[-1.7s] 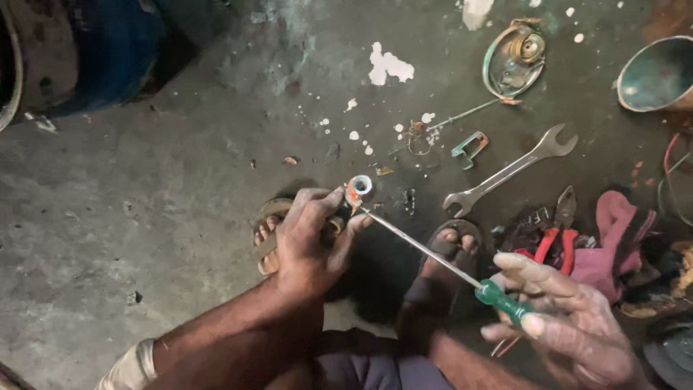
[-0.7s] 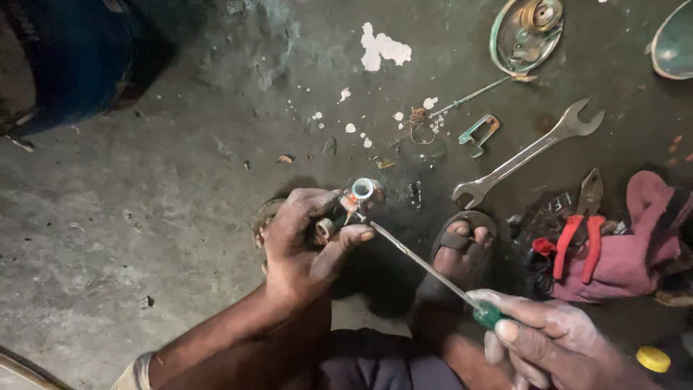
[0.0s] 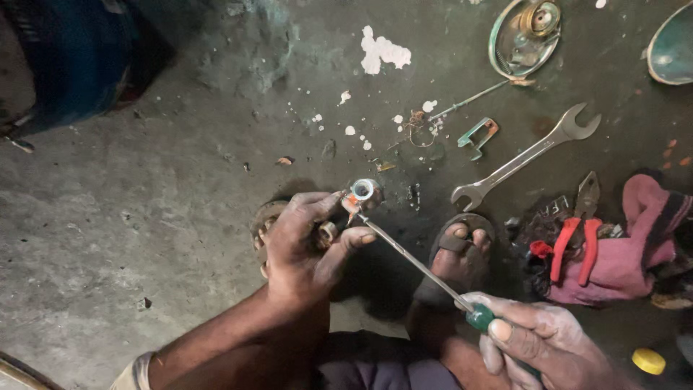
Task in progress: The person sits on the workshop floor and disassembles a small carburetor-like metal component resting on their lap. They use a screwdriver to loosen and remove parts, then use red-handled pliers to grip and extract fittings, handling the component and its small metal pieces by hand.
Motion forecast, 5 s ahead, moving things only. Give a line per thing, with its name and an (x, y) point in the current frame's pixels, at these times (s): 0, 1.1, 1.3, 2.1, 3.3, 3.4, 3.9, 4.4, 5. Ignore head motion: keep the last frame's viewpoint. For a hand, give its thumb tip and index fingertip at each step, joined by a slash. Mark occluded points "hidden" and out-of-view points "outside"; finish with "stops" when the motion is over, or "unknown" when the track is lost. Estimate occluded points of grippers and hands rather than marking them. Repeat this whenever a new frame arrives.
green-handled screwdriver: (447, 289) (458, 271) (462, 270) (461, 268) (468, 264) (447, 277) (435, 248) (424, 190) (424, 190)
paint-stained metal spray gun body: (348, 212) (348, 217) (341, 215) (334, 215) (350, 223) (370, 226) (350, 218) (387, 240) (368, 227)
left hand: (369, 236)/(333, 204) (364, 235)/(336, 212) (360, 231)/(331, 209) (355, 232)/(322, 211) (369, 242)/(345, 224) (368, 245)/(353, 222) (357, 260)/(345, 196) (381, 286)/(374, 226) (374, 270)/(369, 190)
right hand: (502, 334)/(471, 305) (516, 318)/(505, 282) (525, 313)/(525, 279) (521, 309)/(504, 271) (525, 314)/(499, 287) (505, 316)/(493, 286) (453, 274)/(451, 243) (415, 257)/(403, 261) (462, 207)/(452, 189)

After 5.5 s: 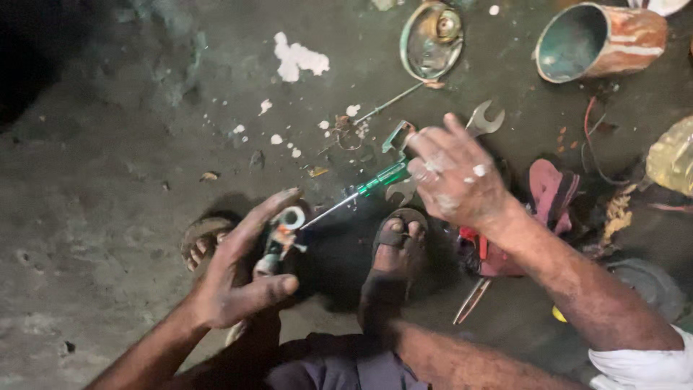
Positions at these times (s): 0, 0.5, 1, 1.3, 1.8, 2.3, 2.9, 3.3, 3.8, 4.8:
red-handled pliers: (474, 241) (490, 209) (435, 257) (372, 285) (374, 293) (379, 255) (369, 288) (383, 253) (367, 278) (374, 274)
paint-stained metal spray gun body: (280, 239) (272, 240) (263, 235) (265, 234) (281, 248) (273, 235) (278, 241) (275, 235) stops
left hand: (294, 284)/(287, 197) (293, 293)/(282, 195) (276, 264)/(271, 196) (298, 266)/(261, 196) (309, 280)/(279, 208) (301, 266)/(272, 199) (305, 271)/(275, 204) (301, 263)/(274, 197) stops
right hand: (426, 166)/(423, 148) (460, 237)/(485, 222) (448, 321)/(429, 276) (425, 350)/(392, 309) (435, 363)/(392, 324) (425, 290)/(430, 250) (432, 358)/(417, 346) (429, 304)/(424, 266) (428, 349)/(412, 334) (408, 338)/(404, 315)

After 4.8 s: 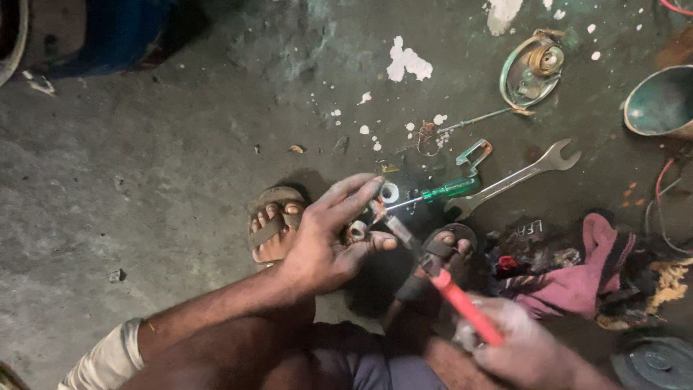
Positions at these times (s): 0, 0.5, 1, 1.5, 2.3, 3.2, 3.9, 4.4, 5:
red-handled pliers: (439, 276) (434, 268) (462, 251) (432, 274) (434, 273) (464, 198) (487, 220) (490, 239) (490, 239)
paint-stained metal spray gun body: (372, 211) (369, 205) (377, 212) (374, 208) (374, 207) (361, 176) (349, 178) (416, 239) (406, 232)
left hand: (390, 245)/(379, 182) (388, 246)/(373, 174) (393, 245)/(383, 183) (389, 239)/(379, 176) (394, 242)/(379, 176) (363, 207)/(378, 178) (342, 225)/(345, 191) (393, 284)/(386, 246) (381, 273)/(374, 235)
right hand: (465, 343)/(460, 322) (480, 358)/(443, 316) (505, 280)/(518, 260) (489, 357)/(475, 350) (488, 351)/(459, 341) (511, 233)/(505, 206) (517, 285)/(515, 271) (478, 262)/(448, 268) (446, 252)/(430, 252)

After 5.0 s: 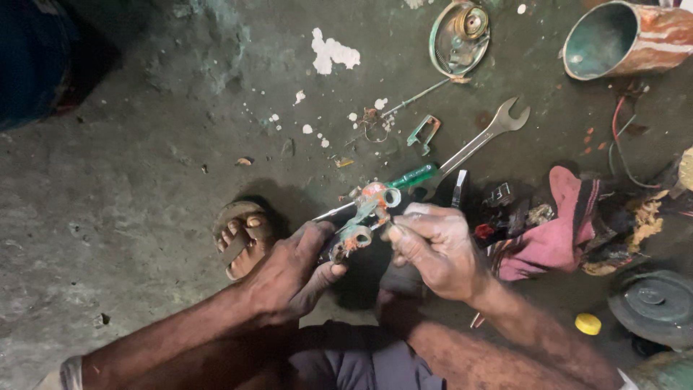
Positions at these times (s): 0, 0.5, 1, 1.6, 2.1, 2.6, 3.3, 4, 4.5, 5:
red-handled pliers: (456, 203) (456, 203) (456, 203) (456, 203) (456, 203) (456, 203) (456, 203) (456, 203) (457, 216) (431, 292)
paint-stained metal spray gun body: (360, 222) (369, 236) (355, 216) (351, 231) (357, 232) (334, 230) (347, 237) (352, 239) (348, 239) (330, 252)
left hand: (340, 268)/(332, 230) (357, 287)/(357, 243) (353, 261)/(341, 216) (347, 282)/(336, 236) (352, 288)/(366, 214) (353, 304)/(355, 239) (337, 306)/(344, 258) (330, 295)/(341, 241) (336, 257)/(334, 215) (342, 271)/(345, 202)
right hand: (400, 234)/(389, 237) (396, 249)/(385, 270) (383, 237)/(379, 211) (380, 242)/(382, 230) (383, 252)/(383, 238) (371, 255)/(364, 242) (371, 272)/(374, 254) (394, 251)/(406, 226) (436, 254)/(448, 234) (480, 348)/(441, 314)

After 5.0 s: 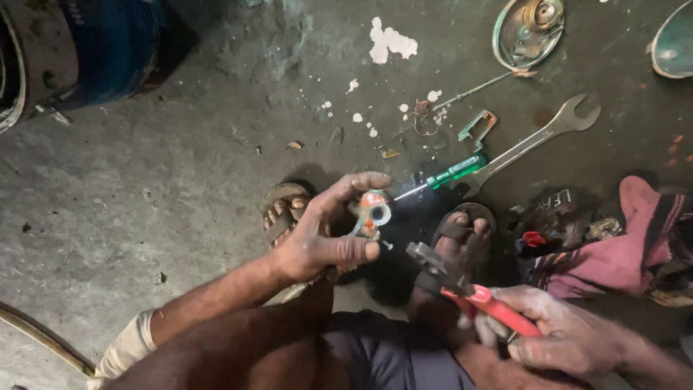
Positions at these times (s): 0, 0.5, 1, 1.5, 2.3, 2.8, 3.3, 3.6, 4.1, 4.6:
red-handled pliers: (468, 292) (438, 295) (433, 307) (444, 302) (447, 249) (454, 288) (443, 264) (443, 297) (397, 230) (396, 220)
paint-stained metal spray gun body: (366, 225) (346, 227) (338, 236) (330, 254) (298, 230) (298, 230) (298, 230) (298, 230) (304, 166) (299, 157)
left hand: (376, 254)/(385, 186) (364, 258)/(370, 188) (358, 271)/(366, 196) (348, 282)/(362, 208) (441, 284)/(436, 238) (426, 272)/(440, 249) (416, 265)/(418, 244) (406, 292)/(418, 269) (348, 200)/(308, 153) (341, 192)/(320, 154)
right hand: (518, 358)/(477, 317) (495, 363)/(454, 345) (512, 368)/(435, 324) (484, 355)/(456, 294) (494, 268)/(471, 219) (484, 364)/(449, 248) (456, 283)/(450, 250) (449, 314)/(440, 291) (442, 290)/(426, 289) (449, 263)/(431, 276)

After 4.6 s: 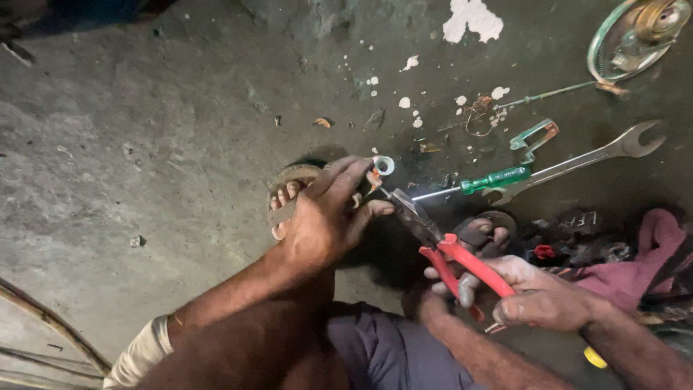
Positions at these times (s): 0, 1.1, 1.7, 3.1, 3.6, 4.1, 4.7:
red-handled pliers: (441, 246) (440, 270) (450, 278) (478, 247) (455, 278) (455, 279) (460, 276)
paint-stained metal spray gun body: (369, 183) (396, 203) (403, 217) (417, 227) (416, 231) stops
left hand: (387, 208)/(369, 159) (401, 224)/(390, 168) (411, 241)/(396, 180) (415, 244)/(405, 186) (416, 247)/(403, 186) (416, 245)/(407, 186) (422, 249)/(408, 183)
right hand: (502, 312)/(467, 310) (486, 344)/(461, 337) (500, 360)/(447, 328) (506, 299)/(502, 274) (495, 367)/(480, 363) (491, 363)/(477, 359) (485, 345)/(472, 322)

